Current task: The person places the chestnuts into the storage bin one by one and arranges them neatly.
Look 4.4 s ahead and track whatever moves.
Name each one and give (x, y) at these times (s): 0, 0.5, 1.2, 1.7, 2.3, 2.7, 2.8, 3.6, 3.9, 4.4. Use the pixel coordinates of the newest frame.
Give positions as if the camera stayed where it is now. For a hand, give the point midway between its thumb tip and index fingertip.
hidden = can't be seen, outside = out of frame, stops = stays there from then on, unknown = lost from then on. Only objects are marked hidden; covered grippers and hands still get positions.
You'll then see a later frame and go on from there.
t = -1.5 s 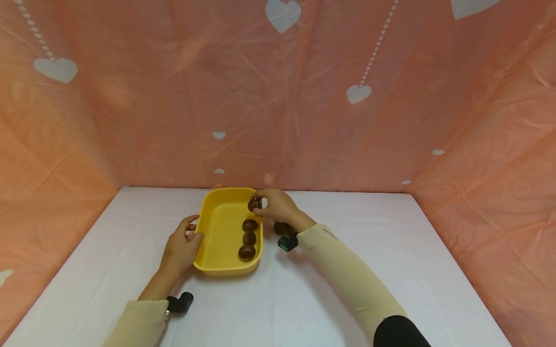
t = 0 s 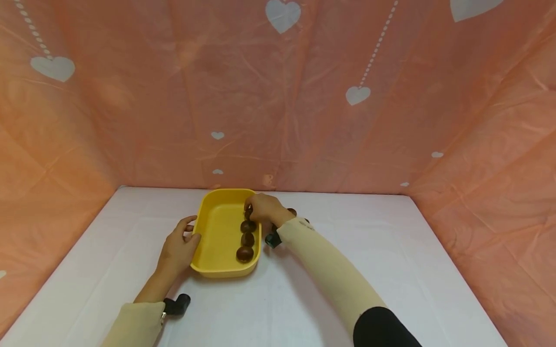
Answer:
right hand: (244, 216) (245, 214) (245, 209) (259, 209) (279, 223) (288, 232) (288, 232) (291, 236) stops

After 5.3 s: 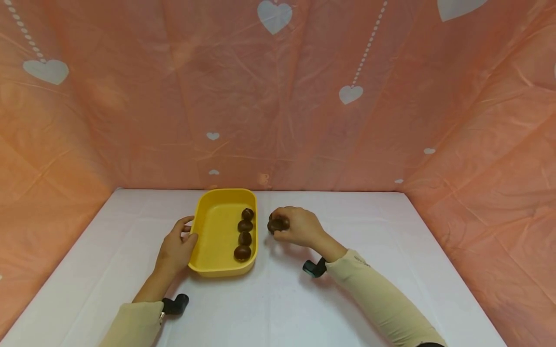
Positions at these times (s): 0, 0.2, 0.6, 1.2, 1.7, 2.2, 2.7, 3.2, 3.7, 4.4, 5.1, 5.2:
brown chestnut: (278, 225) (272, 225) (262, 228) (245, 231) (233, 239) (228, 245) (226, 246) (224, 248) stops
right hand: (270, 228) (268, 228) (258, 230) (242, 234) (229, 242) (226, 247) (223, 248) (222, 249) (223, 252) (221, 250) (230, 234) (233, 231)

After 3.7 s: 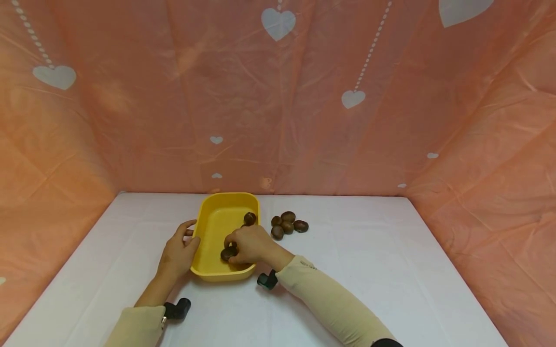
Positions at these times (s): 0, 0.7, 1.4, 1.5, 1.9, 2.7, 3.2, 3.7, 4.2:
right hand: (225, 256) (223, 254) (233, 238) (236, 235) (248, 229) (270, 231) stops

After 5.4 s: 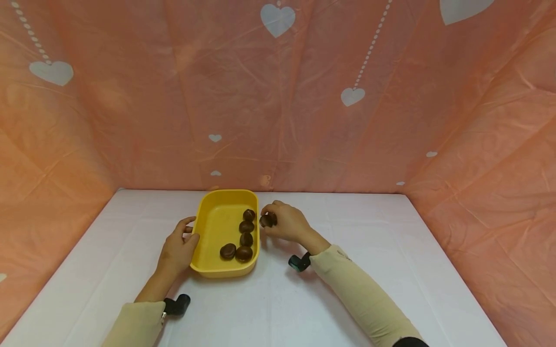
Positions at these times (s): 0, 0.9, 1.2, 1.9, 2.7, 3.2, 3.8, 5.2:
brown chestnut: (267, 221) (260, 218) (251, 218) (236, 228) (233, 235) stops
right hand: (260, 223) (254, 220) (245, 223) (228, 232) (226, 238) (227, 238) (227, 234) (265, 221)

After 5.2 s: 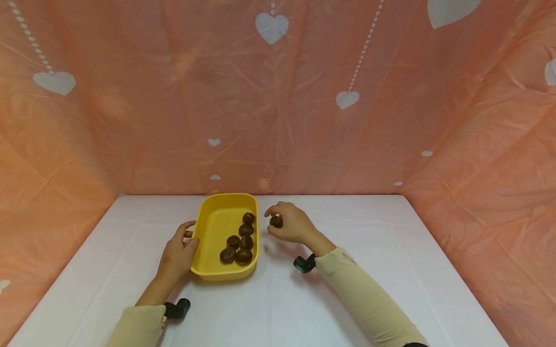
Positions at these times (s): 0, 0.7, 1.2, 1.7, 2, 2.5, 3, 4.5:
brown chestnut: hidden (285, 226) (286, 226) (286, 225) (285, 225) (285, 225) (284, 222) (245, 217)
right hand: (264, 223) (281, 227) (282, 228) (281, 227) (281, 226) (281, 228) (278, 226) (240, 220)

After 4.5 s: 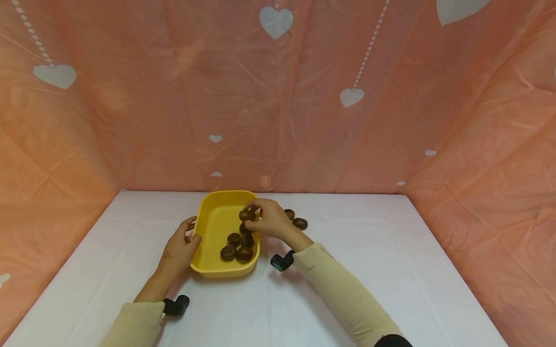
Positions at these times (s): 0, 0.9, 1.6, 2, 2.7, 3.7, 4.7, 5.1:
brown chestnut: (247, 215) (234, 218) (233, 225) stops
right hand: (242, 217) (229, 221) (229, 225) (228, 227) (229, 227) (235, 222) (262, 212) (279, 212)

